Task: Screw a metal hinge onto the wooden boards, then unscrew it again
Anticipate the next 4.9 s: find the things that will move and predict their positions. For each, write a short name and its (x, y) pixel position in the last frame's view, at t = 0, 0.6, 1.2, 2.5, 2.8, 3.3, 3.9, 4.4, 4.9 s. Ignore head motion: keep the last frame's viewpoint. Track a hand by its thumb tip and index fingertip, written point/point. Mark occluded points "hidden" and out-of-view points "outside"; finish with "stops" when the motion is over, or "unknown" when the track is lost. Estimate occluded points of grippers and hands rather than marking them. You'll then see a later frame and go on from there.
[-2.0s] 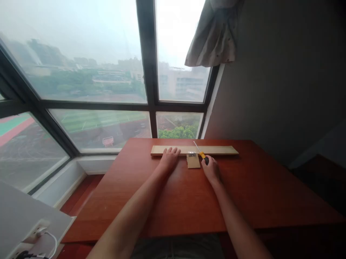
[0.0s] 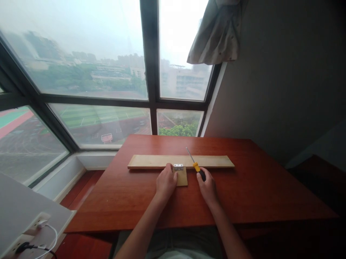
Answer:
yellow and black screwdriver: (197, 168) (199, 162) (194, 162) (185, 155) (184, 155) (183, 155) stops
left hand: (176, 173)/(173, 170) (175, 174)/(173, 169) (175, 174)/(174, 169) (178, 172)/(171, 168) (179, 175)/(173, 170) (181, 179)/(179, 169) stops
right hand: (200, 174)/(199, 168) (206, 168)/(207, 164) (201, 157)/(202, 155) (185, 148)/(188, 146) (184, 147)/(187, 145) (182, 146)/(184, 145) (176, 147)/(182, 145) (181, 154)/(178, 150) (185, 155)/(181, 149)

